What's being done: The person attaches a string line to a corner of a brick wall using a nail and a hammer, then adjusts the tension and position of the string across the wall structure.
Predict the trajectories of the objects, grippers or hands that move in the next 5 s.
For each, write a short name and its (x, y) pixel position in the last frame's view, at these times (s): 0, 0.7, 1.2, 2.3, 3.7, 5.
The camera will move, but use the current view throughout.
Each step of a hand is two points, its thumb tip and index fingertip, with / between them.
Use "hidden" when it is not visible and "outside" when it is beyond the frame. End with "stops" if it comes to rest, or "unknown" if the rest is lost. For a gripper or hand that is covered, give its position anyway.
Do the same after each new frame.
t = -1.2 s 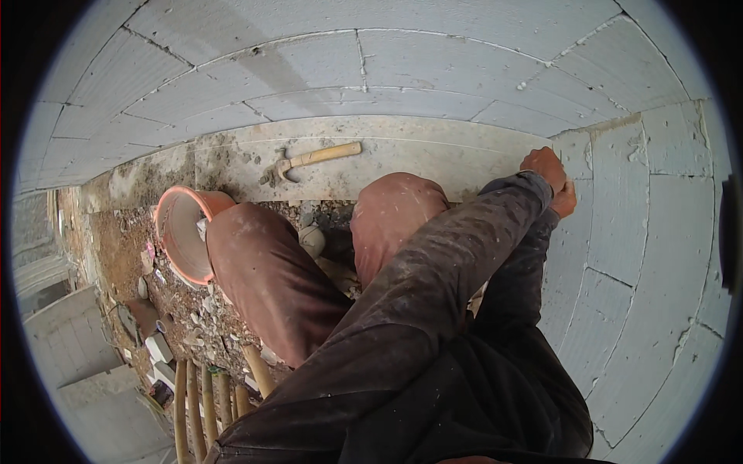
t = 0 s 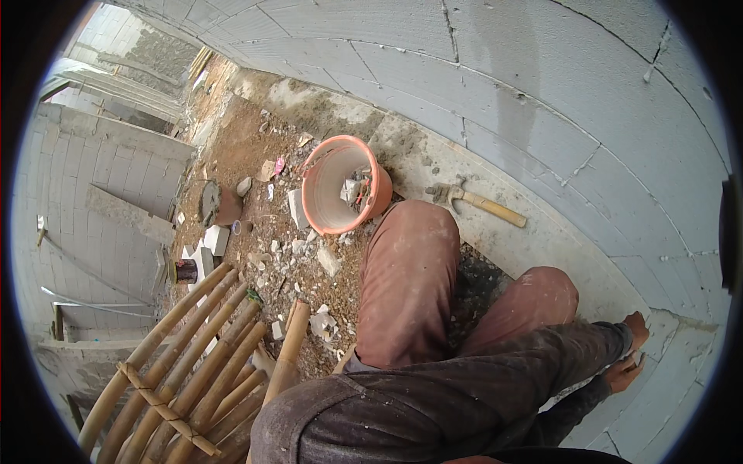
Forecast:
claw hammer with wooden handle: (477, 202) (475, 203) (490, 242) (551, 388) (627, 374) (660, 350)
left hand: (642, 341)/(643, 340) (650, 340)/(648, 344) (656, 339)/(650, 339) (663, 333)/(662, 330) (674, 332)/(674, 329) (673, 329)/(674, 325)
right hand: (635, 354)/(638, 357) (511, 241)/(518, 220) (518, 263)/(530, 247) (543, 413)/(544, 400) (637, 367)/(631, 368) (672, 344)/(672, 340)

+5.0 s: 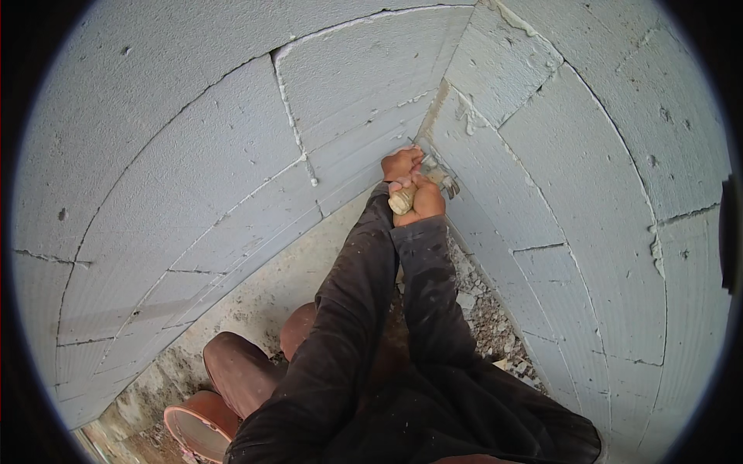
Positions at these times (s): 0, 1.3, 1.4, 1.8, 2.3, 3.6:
claw hammer with wooden handle: (423, 183) (423, 184) (423, 184) (424, 183) (383, 264) (137, 453)
left hand: (419, 149)/(417, 146) (407, 160)/(409, 157) (409, 163)/(412, 161) (398, 200)/(398, 197) (350, 335)/(344, 320) outside
right hand: (415, 171)/(411, 171) (402, 171)/(401, 175) (405, 170)/(404, 174) (401, 175)/(402, 176) (371, 264)/(369, 259) outside/(145, 459)

